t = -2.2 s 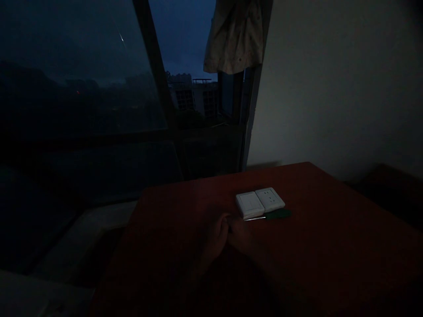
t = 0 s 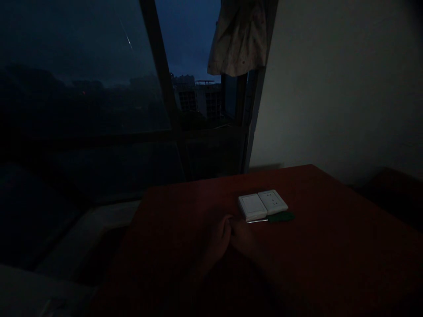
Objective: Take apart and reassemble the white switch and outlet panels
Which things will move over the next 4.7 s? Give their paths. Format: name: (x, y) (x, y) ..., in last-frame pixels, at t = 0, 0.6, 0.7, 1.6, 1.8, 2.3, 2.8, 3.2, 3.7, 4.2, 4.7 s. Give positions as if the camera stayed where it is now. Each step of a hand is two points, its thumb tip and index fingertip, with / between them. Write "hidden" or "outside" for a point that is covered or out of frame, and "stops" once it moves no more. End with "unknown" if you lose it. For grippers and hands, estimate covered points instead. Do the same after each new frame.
green-handled screwdriver: (273, 218) (273, 218) (273, 218) (273, 218) (273, 218) (277, 228) (278, 231) (287, 192) (280, 199) (258, 212) (266, 242)
white switch base with dark interior: (252, 209) (252, 209) (252, 209) (252, 209) (252, 209) (252, 209) (252, 209) (252, 207) (247, 211) (223, 224) (224, 224)
white outlet panel: (273, 203) (273, 203) (273, 203) (273, 203) (273, 203) (273, 203) (273, 203) (271, 202) (267, 207) (245, 220) (247, 219)
white square switch frame: (252, 206) (252, 206) (252, 206) (252, 206) (252, 206) (252, 206) (252, 206) (252, 204) (247, 209) (223, 221) (224, 222)
white switch rocker: (256, 205) (256, 205) (256, 205) (256, 205) (256, 205) (256, 205) (256, 205) (256, 204) (251, 208) (227, 221) (228, 220)
white switch rocker: (248, 207) (248, 207) (248, 207) (248, 207) (248, 207) (248, 207) (248, 207) (248, 205) (243, 210) (219, 222) (219, 223)
left hand: (228, 221)/(236, 216) (228, 221)/(235, 217) (228, 221)/(235, 216) (240, 232)/(244, 225) (241, 234)/(244, 226) (239, 233)/(243, 228) (239, 233)/(243, 227) (246, 216)/(239, 198) (247, 223)/(240, 199) (220, 238)/(217, 209) (226, 241)/(221, 207)
right hand: (227, 230)/(220, 230) (227, 230)/(221, 229) (228, 230)/(222, 229) (271, 238)/(266, 241) (278, 231)/(274, 227) (284, 231)/(275, 221) (282, 234)/(273, 225) (281, 196)/(282, 195) (274, 199)/(275, 207) (253, 214)/(255, 216) (268, 250)/(265, 239)

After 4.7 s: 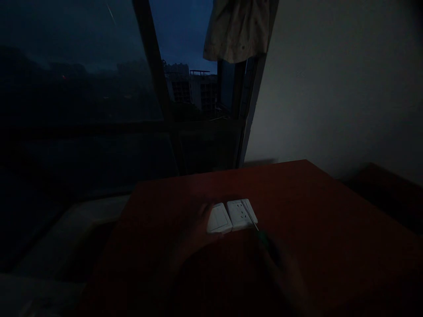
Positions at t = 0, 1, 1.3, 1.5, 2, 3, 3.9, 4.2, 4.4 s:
green-handled screwdriver: (262, 237) (254, 266) (250, 269) (245, 271) (252, 264) (250, 266) (249, 257) stops
white square switch frame: (219, 217) (218, 218) (218, 217) (218, 216) (217, 217) (217, 217) (214, 213) (191, 207) (191, 209)
left hand: (221, 236)/(216, 202) (221, 235)/(218, 206) (222, 233)/(218, 205) (222, 233)/(218, 204) (221, 234)/(217, 206) (221, 233)/(216, 204) (218, 225)/(212, 198) (197, 216)/(191, 195) (195, 217)/(190, 196)
right hand: (263, 245)/(260, 234) (261, 283)/(252, 263) (253, 283)/(247, 264) (250, 280)/(243, 270) (257, 274)/(250, 260) (256, 264)/(245, 269) (250, 264)/(247, 254) stops

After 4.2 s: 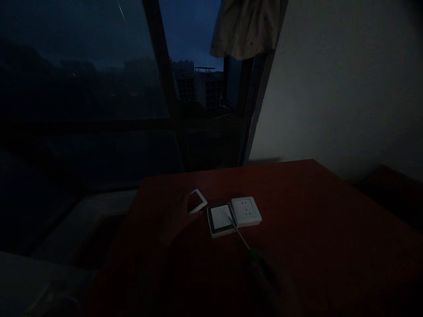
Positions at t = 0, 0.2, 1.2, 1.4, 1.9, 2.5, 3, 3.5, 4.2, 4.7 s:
green-handled screwdriver: (252, 253) (251, 253) (262, 227) (259, 228) (263, 240) (253, 213) (263, 219) (266, 235) (259, 241) (252, 232)
white switch base with dark interior: (221, 220) (221, 220) (225, 219) (223, 223) (222, 228) (224, 230) (224, 230) (223, 230) (220, 232) (221, 232)
white switch rocker: (226, 216) (226, 216) (228, 216) (226, 219) (225, 225) (226, 226) (225, 226) (226, 227) (195, 213) (193, 212)
white switch rocker: (217, 217) (217, 217) (220, 219) (218, 222) (217, 227) (219, 229) (218, 229) (217, 230) stops
left hand: (201, 211)/(196, 190) (199, 212)/(194, 192) (229, 236)/(226, 205) (227, 240)/(225, 207) (225, 246)/(228, 215) (226, 240)/(226, 214) (227, 241)/(227, 215) (227, 243)/(226, 217) (198, 217)/(199, 199) (215, 242)/(218, 217)
right hand: (253, 261)/(249, 251) (253, 262)/(249, 252) (273, 243)/(263, 228) (273, 242)/(260, 229) (276, 249)/(259, 236) (259, 212)/(258, 219) (262, 213)/(266, 223) (266, 230)/(264, 240) (270, 250)/(258, 243) (255, 233)/(250, 237)

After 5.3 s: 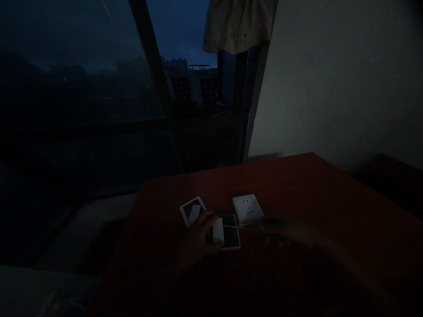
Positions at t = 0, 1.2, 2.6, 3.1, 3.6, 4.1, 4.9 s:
green-handled screwdriver: (256, 230) (263, 243) (261, 215) (242, 202) (243, 206) (243, 207) (245, 204)
white switch rocker: (218, 231) (196, 207) stops
left hand: (220, 244)/(223, 219) (221, 243)/(218, 212) (229, 252)/(224, 216) stops
right hand: (260, 225)/(255, 228) (276, 256)/(265, 240) (265, 206)/(266, 202) (233, 198)/(241, 195) (236, 189)/(245, 191) (236, 193)/(243, 195) (239, 189)/(250, 188)

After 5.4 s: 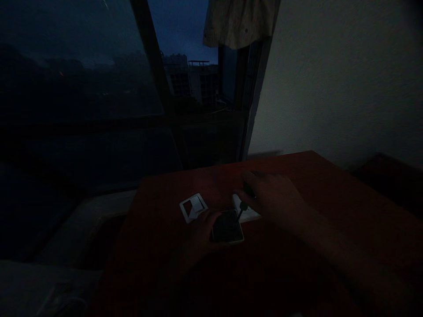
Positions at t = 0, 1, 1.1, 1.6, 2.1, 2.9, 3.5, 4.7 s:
right hand: (241, 191)/(245, 188) (239, 192)/(245, 188) (242, 191)/(244, 190) (242, 199)/(234, 188) (241, 189)/(251, 181) (237, 192)/(239, 188) (241, 197)/(234, 189) (240, 194)/(237, 188)

